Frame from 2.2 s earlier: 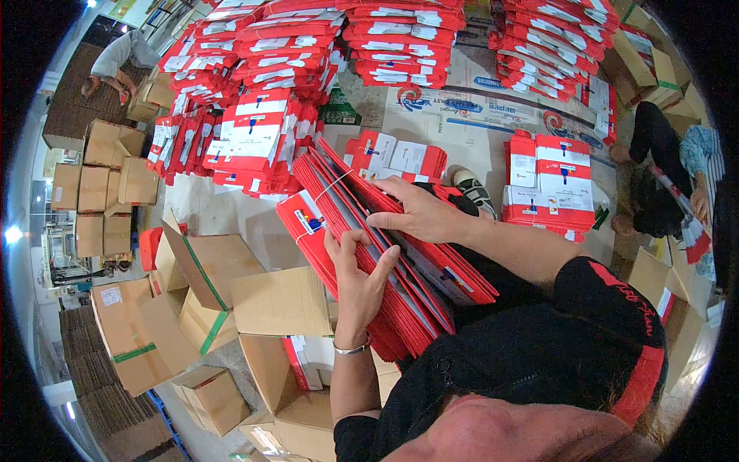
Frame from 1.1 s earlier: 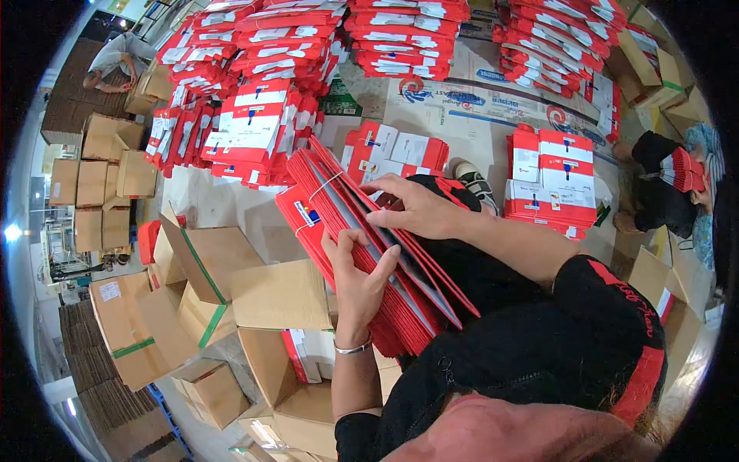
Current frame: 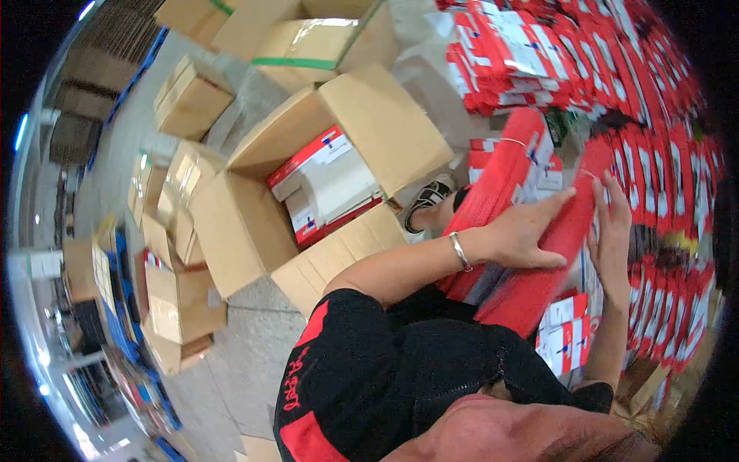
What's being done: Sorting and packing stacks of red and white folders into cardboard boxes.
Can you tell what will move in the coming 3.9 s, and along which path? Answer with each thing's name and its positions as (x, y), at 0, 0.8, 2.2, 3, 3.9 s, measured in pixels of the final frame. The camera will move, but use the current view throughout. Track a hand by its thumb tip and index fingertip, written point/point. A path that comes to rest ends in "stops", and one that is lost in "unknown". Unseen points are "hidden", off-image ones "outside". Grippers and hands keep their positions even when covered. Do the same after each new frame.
banded bundle of red and white folders: (494, 199) (464, 218) (481, 280) (361, 262) hidden
banded bundle of red and white folders: (557, 248) (604, 164) (519, 197) (356, 163) (316, 194)
left hand: (558, 266)/(569, 197) (466, 177)/(466, 154) (408, 193)/(409, 184) (303, 183)/(315, 179) (279, 185)/(268, 179)
right hand: (593, 219)/(601, 181) (673, 205)/(678, 187) (567, 216)/(569, 212) (463, 185)/(470, 140) (528, 138)/(528, 134)

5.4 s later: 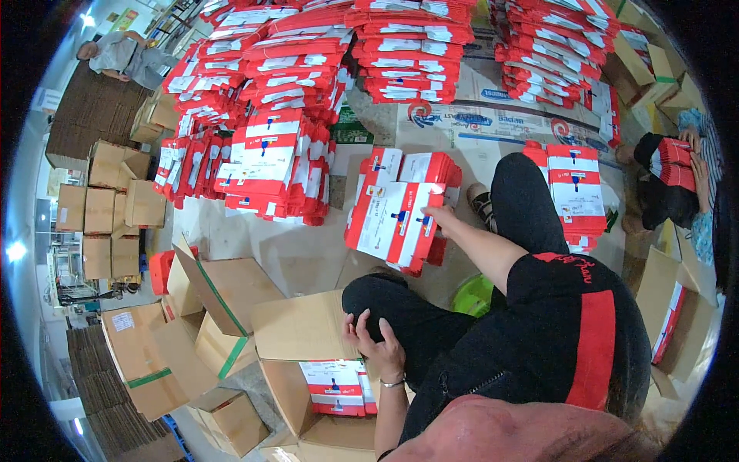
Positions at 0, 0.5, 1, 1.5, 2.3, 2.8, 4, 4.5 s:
banded bundle of red and white folders: (398, 214) (400, 186) (458, 268) (467, 277) (437, 301) (420, 315) (353, 378) (417, 280)
banded bundle of red and white folders: (430, 171) (400, 80) (452, 155) (524, 71) (476, 257) (474, 249) (356, 306) (446, 260)
left hand: (383, 321)/(368, 313) (313, 263)/(283, 251) (403, 294)/(374, 267) (396, 309)/(374, 280) (400, 240)/(405, 218) (405, 261)/(389, 229) (339, 351)/(298, 333) (432, 296)/(405, 272)
right hand: (420, 210)/(422, 207) (456, 159)/(445, 144) (554, 166)/(525, 174) (593, 68)/(595, 22) (427, 326)/(401, 316) (521, 204)/(519, 211) (351, 264)/(349, 195) (394, 234)/(377, 242)

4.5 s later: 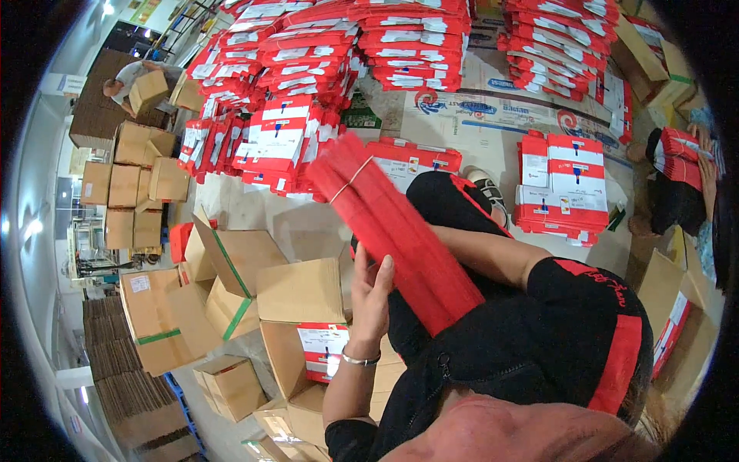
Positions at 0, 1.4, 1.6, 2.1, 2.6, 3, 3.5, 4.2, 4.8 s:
banded bundle of red and white folders: (387, 248) (429, 225) (421, 224) (415, 227) (409, 228) (407, 227) (408, 224) (404, 228) (402, 229)
banded bundle of red and white folders: (412, 231) (457, 190) (452, 191) (449, 190) (445, 187) (448, 185) (447, 186) (447, 190) (447, 192)
left hand: (389, 259)/(372, 238) (385, 232)/(365, 206) (406, 232)/(394, 226) (392, 235)/(387, 235) (394, 239)/(382, 235) (399, 239)/(384, 236) (409, 238)/(388, 235) (411, 245)/(390, 239) (416, 244)/(394, 243)
right hand: (369, 206)/(353, 213) (412, 207)/(417, 155) (405, 208)/(408, 162) (402, 212)/(402, 164) (400, 211)/(399, 167) (402, 213)/(403, 168) (402, 209)/(402, 167) (401, 208)/(398, 174) (398, 213)/(394, 180)

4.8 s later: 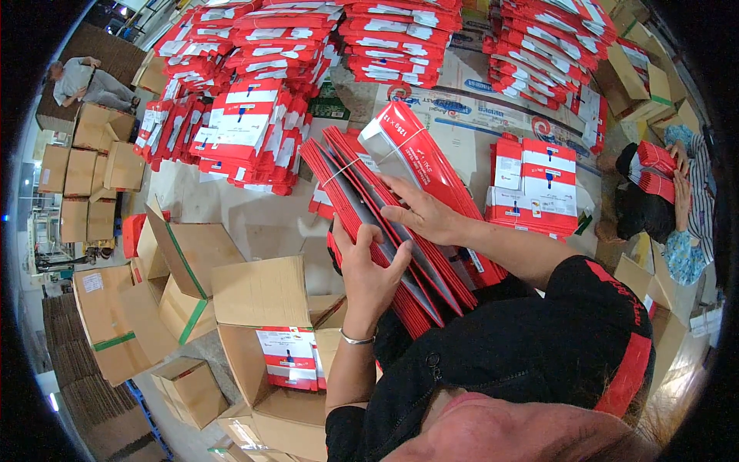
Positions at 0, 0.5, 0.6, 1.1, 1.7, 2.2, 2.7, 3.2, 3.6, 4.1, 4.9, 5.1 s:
banded bundle of red and white folders: (385, 229) (382, 229) (382, 230) (379, 234) (373, 234) (370, 237) (356, 251) (343, 258) (337, 262) (333, 264) (328, 266) (327, 266)
banded bundle of red and white folders: (435, 191) (434, 192) (434, 192) (434, 193) (434, 194) (432, 194) (434, 201) (403, 215) (400, 217) (398, 223) (391, 229) (387, 230)
left hand: (399, 245)/(375, 244) (413, 247)/(380, 243) (406, 248)/(379, 243) (407, 250)/(379, 237) (400, 256)/(382, 240) (399, 257)/(378, 245) (376, 274)/(380, 254) (401, 228)/(355, 193) (358, 239)/(317, 202) (385, 237)/(362, 233) (370, 241)/(350, 242) (365, 240)/(344, 237)
right hand: (383, 211)/(375, 174) (380, 220)/(372, 176) (380, 218)/(372, 174) (378, 227)/(368, 180) (379, 227)/(368, 181) (382, 226)/(367, 191) (435, 165)/(442, 135) (381, 210)/(383, 162) (381, 211)/(381, 161) (378, 211)/(381, 158) (369, 218)/(369, 167) (367, 220)/(367, 171)

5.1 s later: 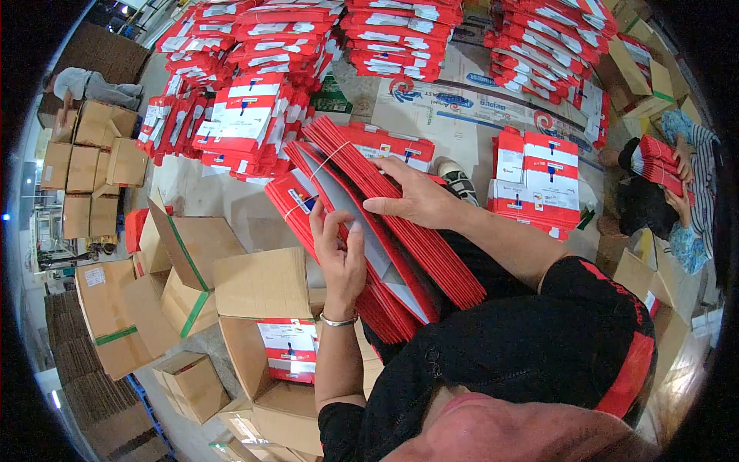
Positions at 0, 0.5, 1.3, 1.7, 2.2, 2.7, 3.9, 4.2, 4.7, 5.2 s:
banded bundle of red and white folders: (327, 254) (327, 254) (327, 254) (326, 250) (324, 252) (324, 251) (338, 248) (345, 242) (345, 255) (380, 310)
banded bundle of red and white folders: (387, 217) (386, 218) (383, 221) (381, 223) (377, 224) (374, 227) (372, 224) (389, 216) (383, 204) (329, 231)
left hand: (365, 228)/(344, 225) (363, 231)/(344, 221) (378, 229)/(354, 222) (369, 231)/(355, 227) (372, 228)/(354, 226) (368, 235)/(350, 221) (390, 225)/(333, 190) (387, 234)/(359, 205) (327, 258)/(312, 245) (297, 294)/(296, 278)
right hand: (367, 207)/(367, 159) (365, 205)/(365, 160) (366, 202)/(364, 162) (362, 204)/(360, 169) (361, 203)/(357, 169) (360, 206)/(355, 173) (386, 173)/(368, 139) (387, 189)/(346, 181) (380, 166)/(360, 149) (372, 178)/(376, 177)

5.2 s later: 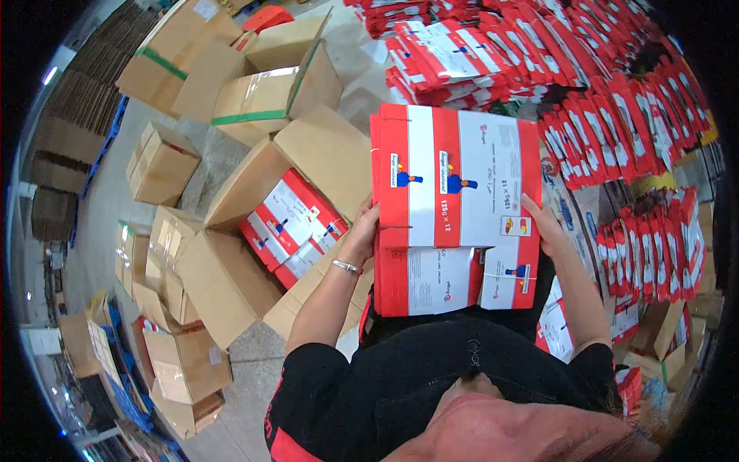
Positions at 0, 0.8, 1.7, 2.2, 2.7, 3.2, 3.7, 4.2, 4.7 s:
banded bundle of red and white folders: (418, 277) (466, 137) (262, 265) (284, 231) (288, 221) stops
banded bundle of red and white folders: (460, 191) (419, 280) (277, 328) hidden hidden hidden hidden hidden hidden
banded bundle of red and white folders: (486, 185) (486, 185) (486, 185) (486, 185) (466, 200) (461, 206) (579, 162) (555, 177) (496, 228)
banded bundle of red and white folders: hidden hidden hidden hidden (488, 209) (474, 228) (463, 184) (553, 123) (494, 222)
left hand: (388, 198)/(393, 187) (317, 131)/(338, 114) (230, 238)/(219, 223) (262, 200)/(256, 184) (448, 173)/(443, 171) (442, 182)/(446, 193) (450, 176)/(442, 171) (551, 136)/(551, 100) (505, 234)/(491, 197)
right hand: (521, 198)/(514, 199) (555, 156)/(573, 135) (291, 270)/(292, 269) (355, 178)/(339, 177) (505, 195)/(522, 190) (498, 195)/(506, 195) (598, 176)/(608, 166) (592, 176)/(590, 167) (535, 223)/(528, 211)

